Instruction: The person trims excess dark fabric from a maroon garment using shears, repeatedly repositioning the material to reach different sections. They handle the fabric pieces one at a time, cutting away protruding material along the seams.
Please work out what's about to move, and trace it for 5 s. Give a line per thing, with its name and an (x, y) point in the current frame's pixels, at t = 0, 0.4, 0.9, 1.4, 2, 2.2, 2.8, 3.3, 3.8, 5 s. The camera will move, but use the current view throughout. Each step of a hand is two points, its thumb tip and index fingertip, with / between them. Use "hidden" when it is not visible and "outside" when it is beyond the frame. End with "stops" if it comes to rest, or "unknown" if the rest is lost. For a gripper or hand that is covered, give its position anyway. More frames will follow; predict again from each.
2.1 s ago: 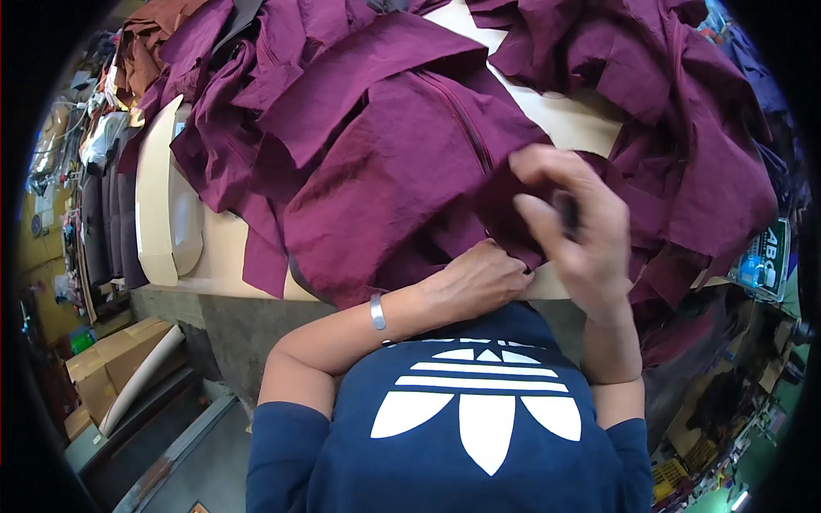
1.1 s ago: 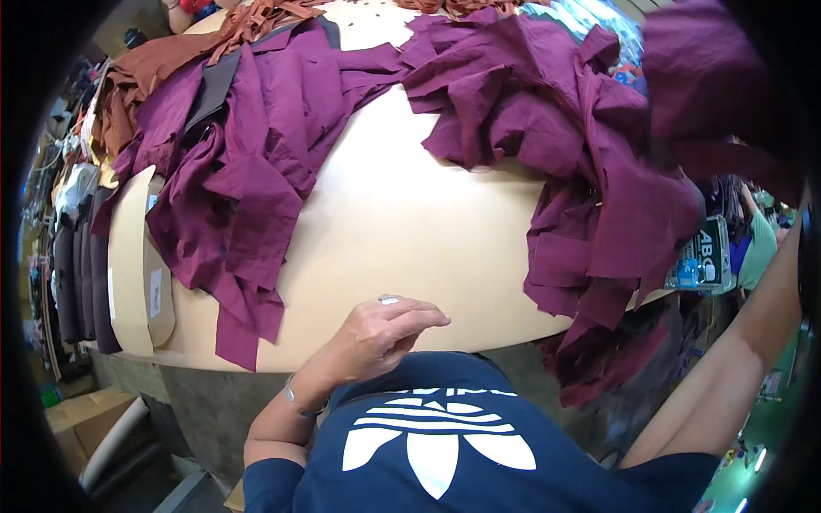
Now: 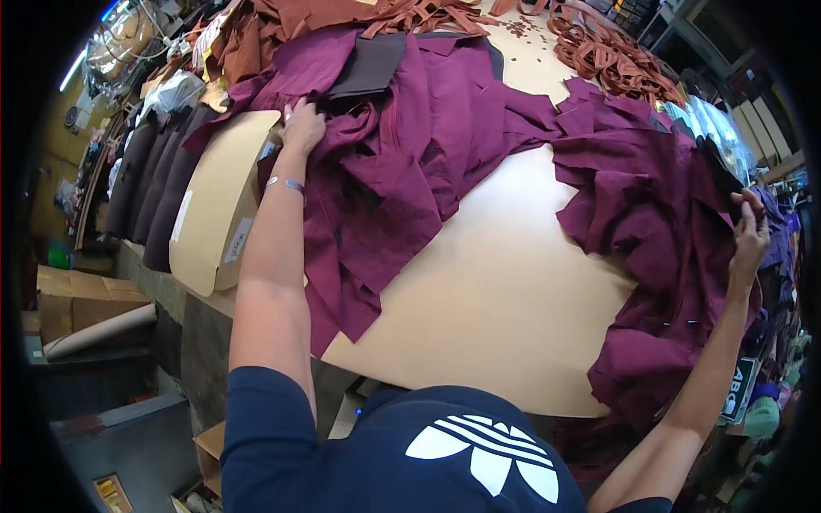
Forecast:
maroon garment with dark lining: (366, 141) (380, 129) (421, 221) (436, 224) (421, 271) (416, 277) (479, 338) (456, 321) stops
small black thread snips: (748, 205) (608, 264) (540, 309) (583, 325) (532, 309) (525, 352) (602, 423) (584, 359) (534, 354) (537, 375)
left hand: (321, 113)/(314, 102) (447, 158)/(451, 153) (457, 399)/(466, 384) (386, 298)/(405, 267) (439, 373)/(444, 362) (458, 360)/(460, 338) (474, 372)/(500, 359) (487, 380)/(505, 365) (477, 387)/(510, 381) (495, 374)/(506, 351)
right hand: (746, 205)/(745, 194) (589, 258)/(578, 252) (522, 312)/(519, 298) (568, 314)/(564, 306) (525, 317)/(529, 310) (505, 367)/(521, 344) (578, 445)/(570, 421) (579, 347)/(574, 336) (534, 365)/(514, 353) (521, 384)/(528, 349)

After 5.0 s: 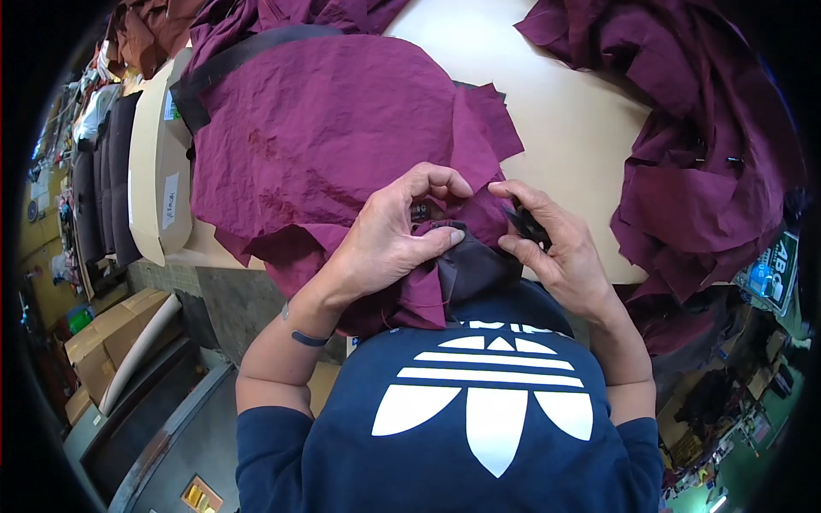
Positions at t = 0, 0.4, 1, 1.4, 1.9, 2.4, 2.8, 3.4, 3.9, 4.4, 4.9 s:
maroon garment with dark lining: (340, 154) (340, 152) (337, 153) (337, 150) (334, 156) (334, 153) (334, 154) (336, 154) (337, 155) (340, 156) (294, 108)
small black thread snips: (527, 226) (523, 222) (515, 164) (485, 215) (480, 221) (474, 222) (472, 226) (490, 207) (506, 192) (517, 153) (672, 139)
left hand: (457, 231)/(466, 194) (459, 237)/(471, 201) (462, 240)/(476, 208) (461, 240)/(476, 193) (461, 244)/(480, 192) (462, 242)/(479, 196) (462, 243)/(479, 197) (463, 245)/(482, 198) (474, 253)/(447, 209) (459, 251)/(472, 226) (149, 69)/(163, 37)
right hand: (506, 242)/(503, 186) (513, 235)/(508, 185) (492, 175)/(492, 138) (503, 228)/(495, 193) (506, 234)/(493, 203) (505, 231)/(488, 202) (507, 234)/(486, 206) (506, 234)/(485, 209) (491, 205)/(469, 177) (475, 162)/(478, 159) (640, 114)/(609, 111)

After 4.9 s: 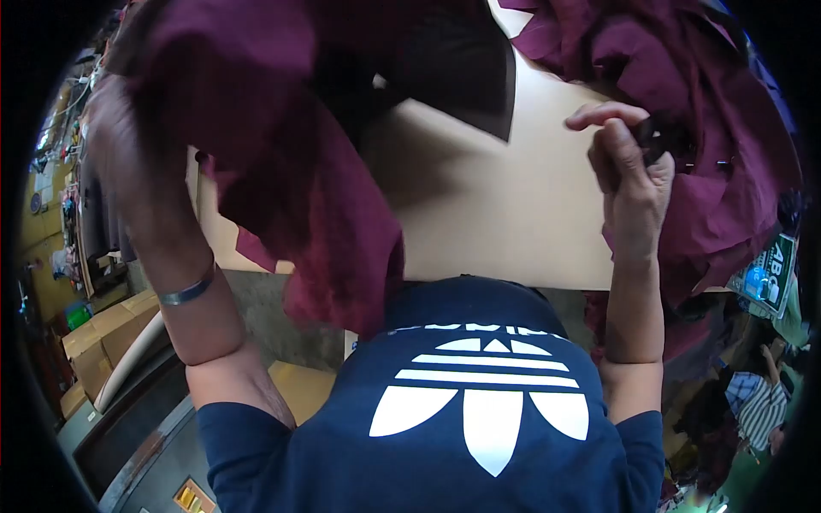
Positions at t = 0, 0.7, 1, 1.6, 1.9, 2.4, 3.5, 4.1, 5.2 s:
maroon garment with dark lining: (301, 115) (362, 108) (334, 117) (347, 119) (342, 126) (356, 133) (355, 131) (356, 132) (382, 121)
small black thread snips: (648, 139) (540, 125) (473, 126) (536, 210) (434, 307) (524, 121) (485, 205) (479, 200) (622, 147)
left hand: (172, 70)/(184, 41) (424, 147)/(440, 130) (448, 172)/(436, 127) (422, 134)/(433, 128) (460, 170)/(437, 142) (452, 215)/(476, 179) (459, 217)/(463, 161) (464, 220)/(467, 165) (392, 205)/(393, 161)
right hand: (616, 118)/(587, 117) (519, 118)/(508, 62) (421, 145)/(395, 77) (518, 211)/(513, 181) (457, 282)/(431, 256) (495, 109)/(475, 98) (515, 225)/(499, 185) (508, 221)/(494, 186) (604, 144)/(599, 138)

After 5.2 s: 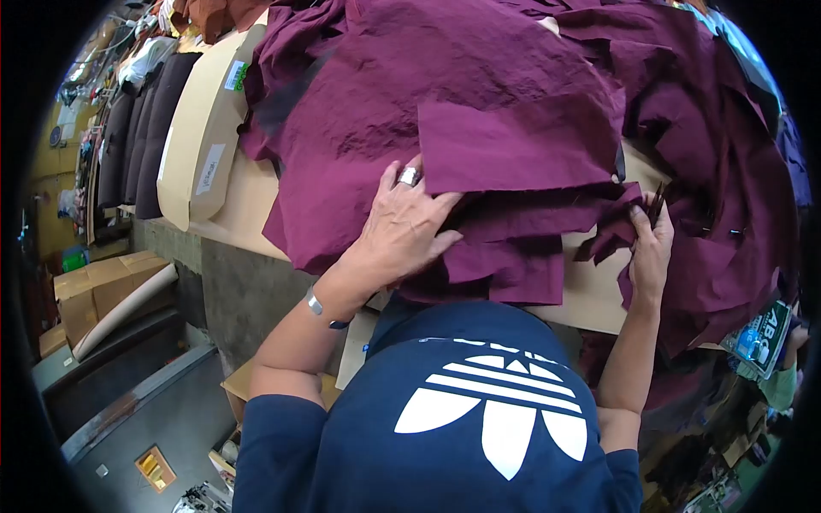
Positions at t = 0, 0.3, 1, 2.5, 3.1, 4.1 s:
maroon garment with dark lining: (449, 141) (458, 137) (488, 94) (578, 150) (516, 193) (513, 202)
small black thread snips: (654, 208) (677, 152) (580, 186) (628, 281) (618, 183) (610, 226)
left hand: (443, 223)/(454, 182) (381, 162)/(382, 154) (353, 40)/(397, 30) (508, 204)/(527, 162) (519, 275)/(528, 240) (526, 274)/(537, 258)
right hand: (639, 203)/(635, 196) (657, 140)/(651, 124) (552, 175)/(546, 143) (577, 301)/(594, 263) (608, 184)/(611, 154) (581, 219)/(584, 193)

